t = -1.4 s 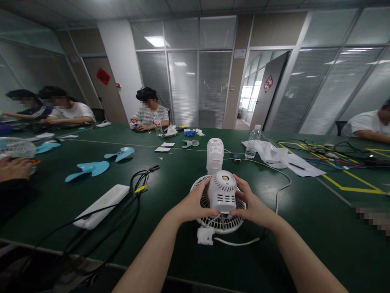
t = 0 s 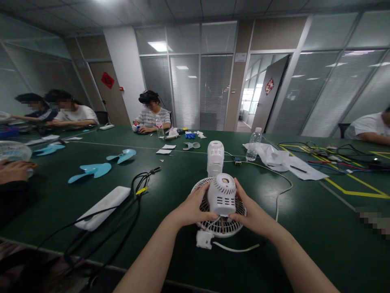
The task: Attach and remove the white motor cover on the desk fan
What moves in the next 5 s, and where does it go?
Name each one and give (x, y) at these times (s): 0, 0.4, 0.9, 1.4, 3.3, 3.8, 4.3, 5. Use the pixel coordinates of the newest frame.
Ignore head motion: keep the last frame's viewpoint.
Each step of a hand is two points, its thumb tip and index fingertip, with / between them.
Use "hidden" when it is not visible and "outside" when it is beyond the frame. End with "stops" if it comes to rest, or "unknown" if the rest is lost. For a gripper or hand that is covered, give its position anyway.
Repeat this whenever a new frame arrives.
white desk fan body with grille and motor: (220, 215) (219, 214) (217, 214) (219, 213) hidden (336, 227) stops
white vented motor cover: (222, 194) (222, 193) (223, 193) (223, 193) hidden hidden hidden (285, 172)
left hand: (216, 219)/(211, 181) (214, 217)/(210, 181) (213, 213)/(210, 184) (215, 215)/(211, 186) (201, 196)/(203, 191) stops

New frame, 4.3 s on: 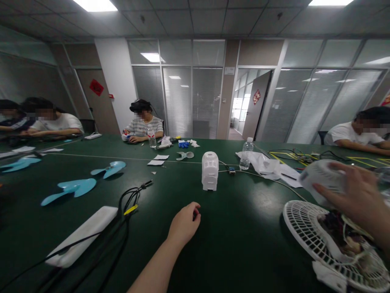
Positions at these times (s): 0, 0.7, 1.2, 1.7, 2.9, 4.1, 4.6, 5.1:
white desk fan body with grille and motor: (329, 240) (329, 240) (329, 240) (288, 236) (214, 219) (213, 229) stops
white vented motor cover: (210, 163) (210, 163) (210, 163) (210, 163) (208, 164) (213, 199) (215, 200) (217, 205)
left hand: (199, 215)/(201, 207) (198, 214)/(200, 206) (196, 217)/(198, 210) (197, 216)/(200, 208) (196, 204)/(197, 194) (198, 207)/(198, 192) (214, 225)/(201, 191) (213, 228)/(205, 193)

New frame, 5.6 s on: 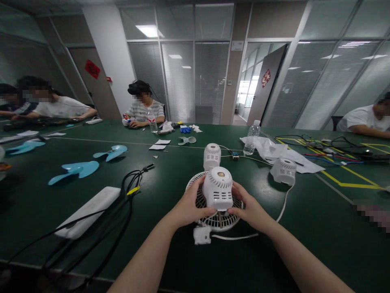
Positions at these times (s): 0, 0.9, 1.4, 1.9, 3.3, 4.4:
white desk fan body with grille and motor: (215, 211) (215, 210) (216, 208) (216, 208) (217, 203) (231, 210)
white vented motor cover: (219, 189) (219, 189) (219, 187) (220, 187) (221, 187) (240, 193)
left hand: (212, 210)/(206, 176) (213, 215)/(206, 176) (214, 208)/(206, 176) (212, 209)/(207, 176) (189, 181)/(188, 176) (181, 185)/(180, 180)
right hand: (227, 209)/(229, 178) (226, 208)/(228, 180) (228, 204)/(229, 179) (229, 207)/(228, 183) (239, 197)/(239, 179) (244, 213)/(251, 180)

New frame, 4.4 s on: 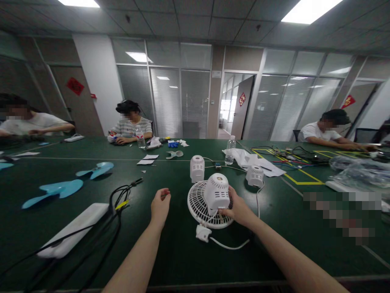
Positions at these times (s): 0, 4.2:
white desk fan body with grille and motor: (211, 208) (237, 204)
white vented motor cover: (217, 193) (255, 168)
left hand: (170, 193)/(168, 189) (189, 196)/(190, 187)
right hand: (220, 209)/(225, 182) (242, 212)/(246, 198)

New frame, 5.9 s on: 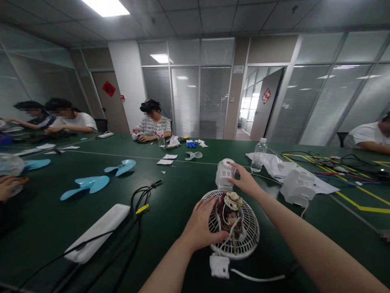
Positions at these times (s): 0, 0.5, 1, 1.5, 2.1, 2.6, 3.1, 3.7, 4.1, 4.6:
white desk fan body with grille and motor: (230, 221) (230, 221) (233, 230) (235, 236) stops
white vented motor cover: (226, 173) (242, 164) (242, 205) (238, 211) stops
right hand: (230, 179)/(230, 164) (246, 174)/(255, 158) (248, 219)/(257, 192) (245, 226)/(249, 197) (251, 234)/(248, 200) (251, 235)/(248, 199) (248, 235)/(247, 198) (247, 233)/(246, 198) (247, 233)/(246, 197) (247, 231)/(251, 194)

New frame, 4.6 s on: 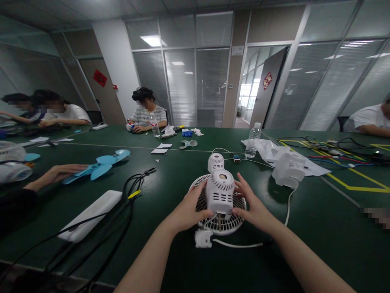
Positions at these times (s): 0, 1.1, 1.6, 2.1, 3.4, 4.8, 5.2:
white desk fan body with grille and motor: (218, 212) (218, 212) (217, 213) (217, 213) (217, 211) (331, 226) (334, 226)
white vented motor cover: (221, 191) (221, 191) (220, 192) (220, 191) (220, 194) (357, 215) (354, 213)
right hand: (231, 209)/(237, 175) (229, 213)/(231, 177) (227, 212)/(233, 177) (226, 213)/(233, 178) (224, 223)/(233, 179) (366, 236)/(377, 204) (353, 209)/(378, 190)

